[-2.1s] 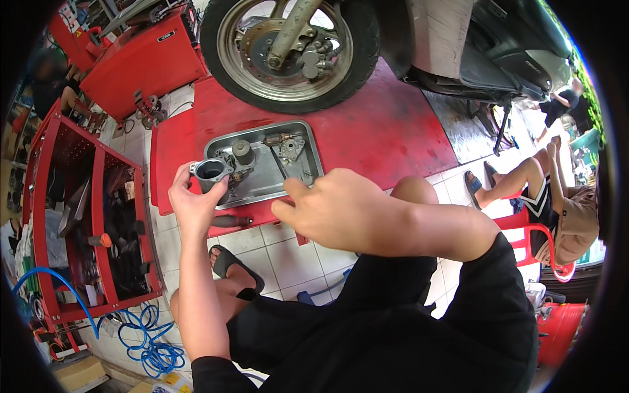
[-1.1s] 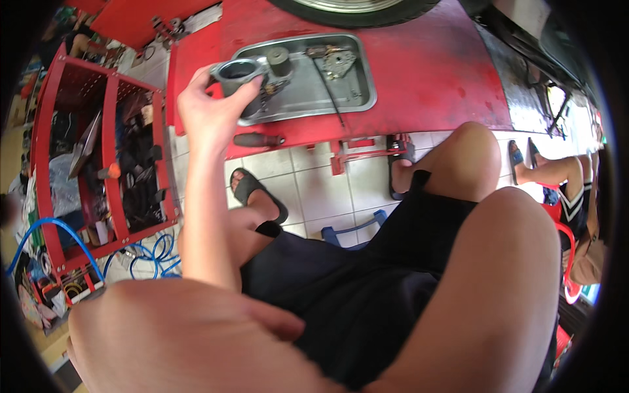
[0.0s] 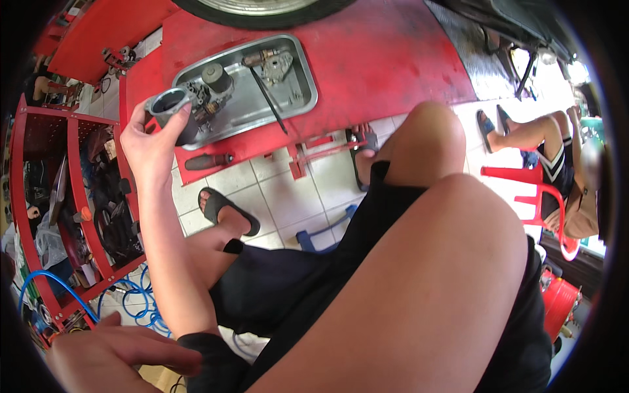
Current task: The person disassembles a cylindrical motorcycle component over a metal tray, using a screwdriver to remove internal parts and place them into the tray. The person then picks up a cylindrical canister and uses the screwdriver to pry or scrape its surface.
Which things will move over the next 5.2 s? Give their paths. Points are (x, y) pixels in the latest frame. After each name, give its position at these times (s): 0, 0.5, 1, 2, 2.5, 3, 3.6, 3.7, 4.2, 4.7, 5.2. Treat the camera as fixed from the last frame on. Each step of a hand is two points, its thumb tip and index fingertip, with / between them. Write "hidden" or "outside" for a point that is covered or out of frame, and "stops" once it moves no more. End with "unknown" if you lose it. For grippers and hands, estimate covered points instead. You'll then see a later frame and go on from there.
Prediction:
cylindrical metal motor housing: (174, 114) (172, 106) (163, 115) (173, 108) (185, 117) (206, 98) (193, 88) (189, 89) (182, 94) (190, 107) (170, 111)
left hand: (184, 106)/(169, 96) (180, 103)/(165, 96) (176, 108)/(162, 98) (186, 110)/(167, 102) (204, 126)/(184, 110) (223, 107)/(197, 88) (210, 99)/(185, 76) (208, 101)/(185, 79) (202, 100)/(179, 82) (203, 103)/(189, 95) (165, 105)/(172, 93)
right hand: (276, 343)/(257, 325) (286, 342)/(267, 324) (277, 340)/(255, 323) (300, 77)/(309, 68) (289, 79)/(290, 67) (288, 67)/(287, 60) (284, 65)/(279, 57) (284, 71)/(281, 63) (276, 84)/(284, 72) (286, 71)/(285, 64) (276, 69)/(282, 68)

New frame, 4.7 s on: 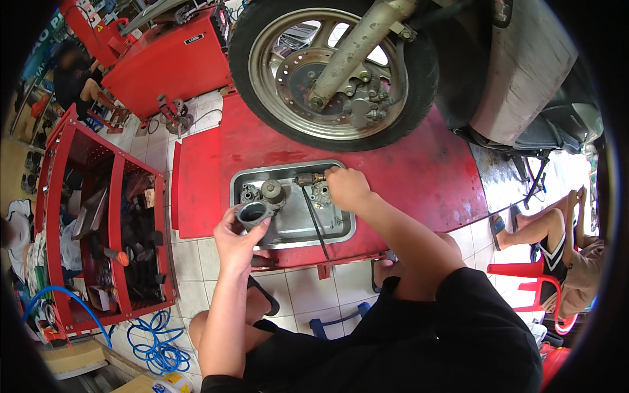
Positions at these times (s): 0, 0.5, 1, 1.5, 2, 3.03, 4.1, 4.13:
cylindrical metal motor housing: (255, 218) (238, 219) (254, 229) (261, 230) (287, 238) (284, 247) (281, 233) (281, 233)
motor armature with shaft: (310, 179) (307, 181) (309, 181) (291, 236) (294, 237) (292, 246) (282, 231) (282, 231)
left hand: (267, 219)/(254, 205) (236, 215)/(240, 200) (279, 228)/(265, 211) (283, 235)/(271, 217) (301, 239)/(292, 221) (304, 256)/(296, 235) (297, 240)/(283, 223) (298, 240)/(283, 225)
right hand: (333, 188)/(333, 180) (325, 186)/(330, 184) (314, 166)/(327, 172) (303, 221)/(324, 225) (302, 234)/(320, 233) (292, 255)/(302, 244) (301, 299)/(309, 285) (300, 303)/(310, 287)

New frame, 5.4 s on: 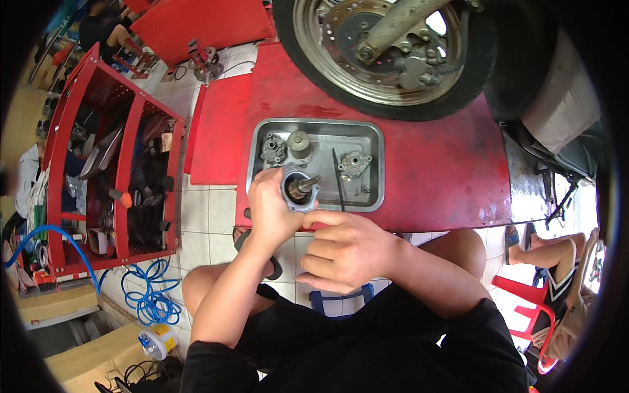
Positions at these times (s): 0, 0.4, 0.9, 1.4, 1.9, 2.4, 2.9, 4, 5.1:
cylindrical metal motor housing: (298, 190) (266, 181) (290, 196) (311, 188) (307, 195) (306, 204) (302, 205) (314, 222) (316, 222)
motor armature with shaft: (300, 188) (266, 177) (289, 195) (314, 180) (320, 188) (318, 198) (317, 200) hidden hidden
silver motor end cap: (354, 164) (354, 164) (353, 164) (347, 171) (339, 176) (332, 197) (330, 199) (325, 225) (329, 225)
left hand: (312, 202)/(298, 184) (290, 187)/(279, 171) (313, 209)/(306, 183) (327, 205)/(310, 171) (315, 210)/(297, 178) (311, 219)/(297, 186) (307, 219)/(294, 187) (320, 237)/(312, 206) (318, 240)/(311, 207)
right hand: (303, 274)/(325, 263) (367, 170)/(368, 153) (356, 179)/(362, 155) (365, 191)/(337, 144) (360, 190)/(333, 151) (348, 220)/(324, 174) (343, 226)/(324, 174) (346, 241)/(319, 207) (348, 240)/(322, 206)

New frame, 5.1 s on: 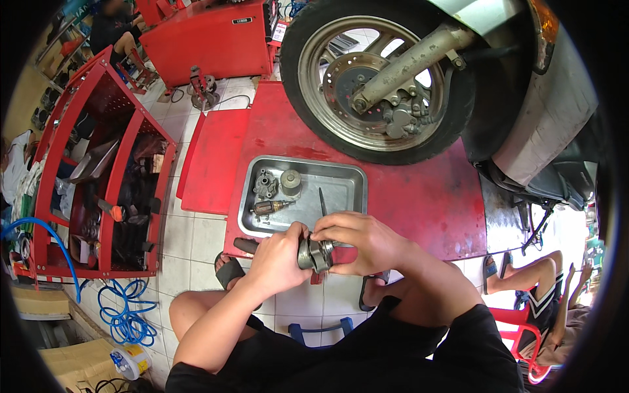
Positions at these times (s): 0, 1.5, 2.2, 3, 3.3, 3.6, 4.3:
cylindrical metal motor housing: (305, 253) (307, 265) (305, 265) (294, 240) (299, 251) (310, 276) (303, 241)
silver motor end cap: (321, 254) (323, 266) (320, 267) (299, 219) (302, 224) (315, 248) (323, 219)
left hand: (306, 270)/(301, 239) (308, 279)/(305, 248) (305, 279)/(301, 248) (314, 253)/(310, 233) (319, 252)/(320, 238) (325, 270)/(334, 270) (284, 198)/(323, 212)
right hand: (336, 270)/(314, 238) (335, 281)/(318, 251) (333, 281)/(315, 251) (324, 248)/(326, 197) (323, 241)/(335, 217) (327, 261)/(344, 244) (328, 222)/(342, 227)

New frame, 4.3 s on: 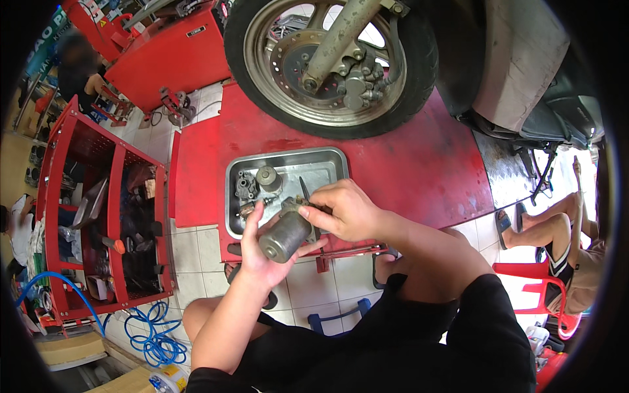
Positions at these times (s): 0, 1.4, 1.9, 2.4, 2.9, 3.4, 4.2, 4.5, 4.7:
cylindrical metal motor housing: (284, 238) (238, 218) (249, 220) (261, 221) (262, 221) (262, 221) (278, 230) (276, 227) (274, 226)
silver motor end cap: (300, 212) (257, 231) (268, 234) (287, 238) (289, 243) stops
small metal screw: hidden (333, 213) (332, 213) (314, 216) (294, 250) (293, 253) hidden hidden hidden
left hand: (255, 200)/(301, 203) (205, 193)/(244, 205) (220, 194)/(256, 208) (253, 194)/(278, 211) (266, 198)/(279, 206) (271, 200)/(281, 209) stops
right hand: (303, 214)/(323, 216) (345, 206)/(343, 206) (344, 210)/(341, 208) (318, 222)/(311, 213) (305, 256)/(298, 245) (301, 258)/(299, 245) (299, 256)/(299, 243) (292, 256)/(298, 240) (293, 252)/(296, 240)

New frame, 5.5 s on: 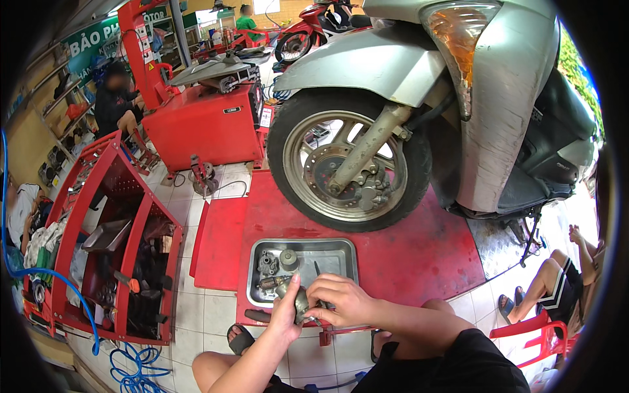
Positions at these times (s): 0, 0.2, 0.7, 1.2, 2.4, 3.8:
cylindrical metal motor housing: (295, 298) (293, 297) (289, 296) (288, 298) (282, 291) (269, 287)
silver motor end cap: (310, 313) (310, 310) (307, 311) (304, 313) hidden (285, 301)
left hand: (291, 275)/(303, 284) (291, 274)/(303, 285) (289, 272)/(302, 278) (287, 274)/(300, 277) (273, 273)/(292, 277) (258, 262)/(279, 279)
right hand: (310, 314)/(314, 304) (309, 317)/(314, 305) (309, 315)/(312, 305) (305, 318)/(311, 307) (294, 319)/(299, 304) (330, 268)/(329, 262)

